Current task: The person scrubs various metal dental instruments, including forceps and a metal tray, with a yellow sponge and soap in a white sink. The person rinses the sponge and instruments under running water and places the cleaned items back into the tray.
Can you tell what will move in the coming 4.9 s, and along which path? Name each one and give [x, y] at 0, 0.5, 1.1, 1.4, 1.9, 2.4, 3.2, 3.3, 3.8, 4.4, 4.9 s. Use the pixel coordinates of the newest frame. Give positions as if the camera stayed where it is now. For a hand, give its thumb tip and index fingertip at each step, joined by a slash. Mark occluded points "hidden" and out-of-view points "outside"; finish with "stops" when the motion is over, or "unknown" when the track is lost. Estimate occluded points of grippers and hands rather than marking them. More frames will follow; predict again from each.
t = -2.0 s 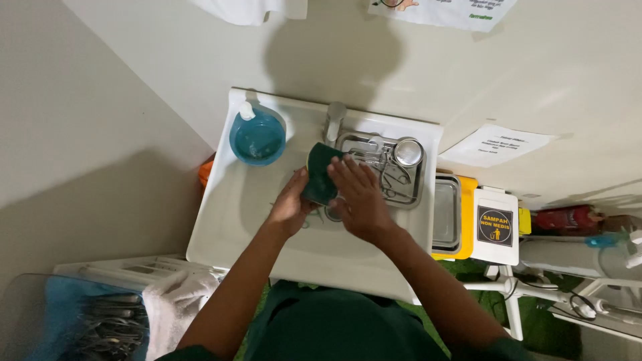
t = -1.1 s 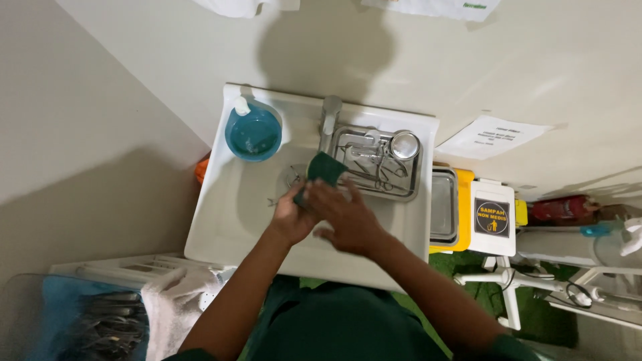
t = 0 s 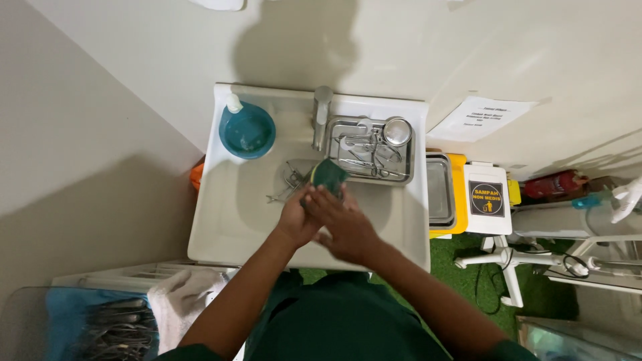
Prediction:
yellow and green sponge: [327, 178] [333, 186] [313, 175] [311, 175] [309, 180] [297, 189] [309, 187] [309, 190] [349, 217] [382, 212] [384, 183]
white plastic cheek retractor: [354, 133] [354, 133] [354, 133] [354, 133] [354, 133] [354, 133] [354, 133] [354, 133] [354, 133] [354, 133] [374, 131]
left hand: [308, 184]/[329, 182] [330, 194]/[326, 176] [319, 182]/[302, 157] [323, 183]/[302, 159] [313, 174]/[297, 159] [301, 184]/[292, 175] [311, 181]/[307, 177] [311, 184]/[308, 179] [333, 188]/[330, 183] [347, 156]/[346, 150] [368, 128]/[370, 127]
right hand: [316, 238]/[309, 198] [337, 193]/[336, 179] [329, 172]/[323, 165] [327, 159]/[316, 154] [327, 158]/[322, 158] [329, 124]/[323, 131] [335, 162]/[333, 170] [323, 173]/[322, 172] [351, 197]/[347, 196] [378, 209]/[388, 193] [379, 185]/[391, 165]

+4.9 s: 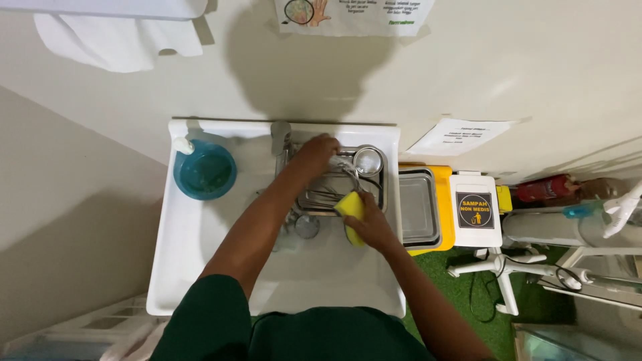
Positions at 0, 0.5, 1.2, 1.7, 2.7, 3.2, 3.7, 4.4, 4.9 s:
yellow and green sponge: [351, 215] [363, 199] [339, 172] [337, 179] [330, 208] [330, 200] [319, 215] [311, 198] [298, 185]
white plastic cheek retractor: [337, 160] [329, 148] [335, 130] [314, 145] [288, 169] [286, 167] [282, 163] [298, 159] [225, 187]
left hand: [334, 154]/[335, 152] [314, 156]/[324, 152] [330, 172]/[339, 155] [318, 183]/[332, 171] [300, 156]/[326, 169] [299, 152]/[325, 161] [283, 133]/[306, 144] [296, 152]/[314, 169] [223, 175]/[242, 197]
right hand: [345, 218]/[359, 193] [357, 201]/[366, 179] [337, 186]/[349, 151] [328, 195]/[338, 163] [321, 198]/[341, 176] [317, 195]/[335, 167] [320, 228]/[312, 199] [317, 208]/[316, 181] [310, 200]/[291, 155]

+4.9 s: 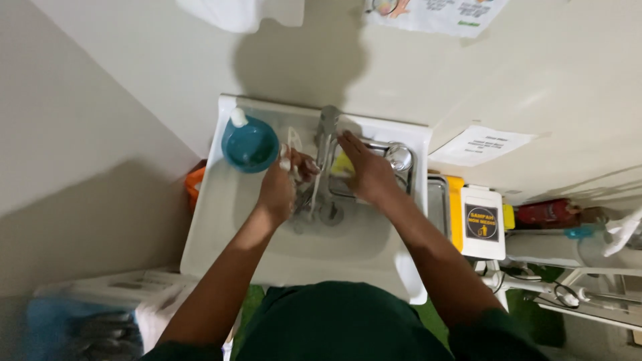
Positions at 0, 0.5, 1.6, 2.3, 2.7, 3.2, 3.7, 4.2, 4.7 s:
yellow and green sponge: [342, 165] [343, 174] [350, 188] [376, 170] [430, 163] [432, 153] [430, 150] [407, 168] [413, 159]
white plastic cheek retractor: [293, 150] [280, 149] [339, 135] [381, 135] [389, 130] [386, 133] [384, 144] [373, 139] [374, 129]
left hand: [281, 144]/[294, 168] [256, 140]/[275, 167] [302, 103]/[340, 108] [356, 108]/[383, 118] [356, 106]/[369, 120] [398, 143]/[398, 127] [400, 161]/[402, 141] [382, 152]/[379, 146] [370, 132]/[371, 132]
right hand: [350, 182]/[340, 136] [335, 171]/[346, 144] [349, 192]/[342, 168] [373, 173]/[369, 151] [433, 161]/[436, 142] [423, 147]/[443, 128] [415, 152]/[433, 130] [409, 162]/[404, 143] [414, 149]/[414, 128]

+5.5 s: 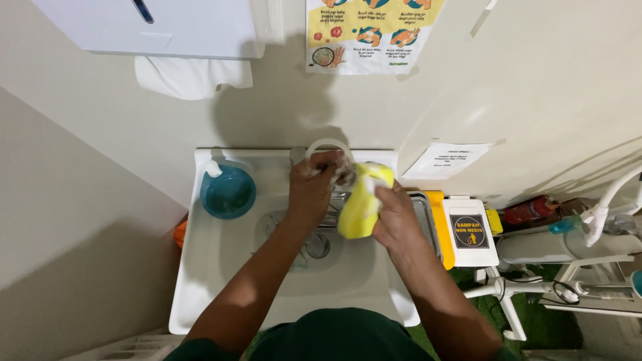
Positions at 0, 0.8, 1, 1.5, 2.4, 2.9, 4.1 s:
yellow and green sponge: [364, 200] [376, 187] [371, 196] [386, 190] [369, 196] [373, 188] [355, 186]
white plastic cheek retractor: [331, 161] [336, 173] [322, 162] [335, 163] [338, 185] [338, 175] [324, 164]
left hand: [336, 163]/[340, 158] [350, 170]/[366, 166] [345, 154]/[365, 163] [331, 146]/[359, 156] [345, 175]/[343, 171] [352, 189]/[345, 185] [320, 153]/[326, 153]
right hand: [373, 187]/[367, 168] [373, 185]/[375, 172] [366, 189]/[365, 175] [381, 187]/[387, 176] [358, 202]/[364, 177] [369, 188]/[375, 168] [351, 196]/[356, 167]

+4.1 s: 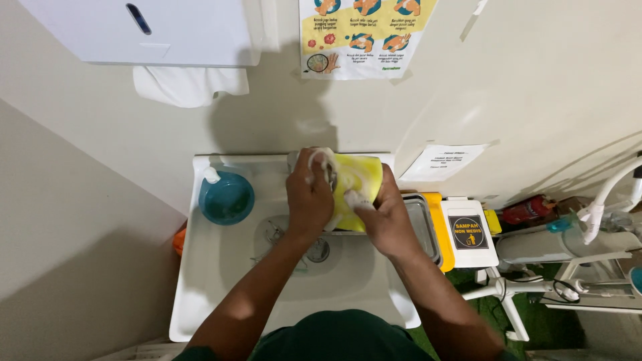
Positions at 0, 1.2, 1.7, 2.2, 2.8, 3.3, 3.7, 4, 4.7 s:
yellow and green sponge: [354, 189] [355, 189] [347, 192] [368, 195] [346, 202] [343, 190] [340, 191] [334, 202] [363, 178]
white plastic cheek retractor: [323, 167] [306, 169] [303, 170] [312, 175] [323, 181] [319, 177] [314, 182] [320, 177] [314, 181]
left hand: [319, 157]/[325, 157] [306, 159]/[320, 162] [304, 155]/[324, 166] [278, 169]/[298, 173] [331, 180]/[330, 181] [313, 173]/[315, 172] [303, 180]/[311, 180] [301, 178]/[309, 182] [283, 170]/[293, 167]
right hand: [350, 199]/[355, 170] [349, 191]/[358, 162] [352, 206]/[353, 180] [365, 185]/[365, 170] [344, 212]/[344, 184] [341, 190]/[345, 165] [334, 197]/[344, 182] [333, 208]/[344, 191] [363, 171]/[375, 163]

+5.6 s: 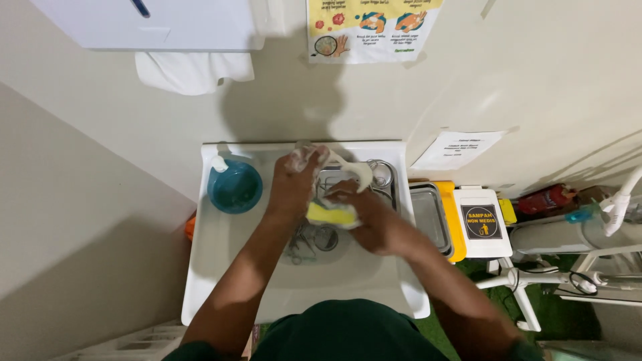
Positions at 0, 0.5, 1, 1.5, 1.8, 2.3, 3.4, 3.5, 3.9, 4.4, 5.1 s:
yellow and green sponge: [332, 214] [330, 203] [352, 203] [365, 208] [380, 215] [404, 226] [390, 191] [391, 186] [389, 189] [390, 202] [402, 208]
white plastic cheek retractor: [338, 168] [340, 159] [321, 179] [297, 217] [285, 231] [294, 223] stops
small dental instrument: hidden hidden hidden hidden hidden hidden [366, 203] [368, 199] [363, 198] [353, 182] [349, 192]
left hand: [320, 149]/[309, 154] [317, 139]/[324, 143] [308, 151]/[312, 163] [282, 210]/[286, 210] [272, 242]/[274, 240] [312, 240]/[306, 232] [368, 204]/[370, 198] [362, 205]/[369, 199] [357, 201]/[360, 197] [358, 181]/[363, 182] [354, 187]/[361, 195]
right hand: [345, 228]/[329, 196] [333, 212]/[328, 194] [365, 218]/[362, 189] [366, 216]/[365, 200] [388, 210]/[388, 201] [406, 224]/[406, 217] [388, 199]/[400, 172] [387, 189]/[400, 164] [388, 193]/[393, 169] [392, 200]/[388, 186] [403, 208]/[396, 190]

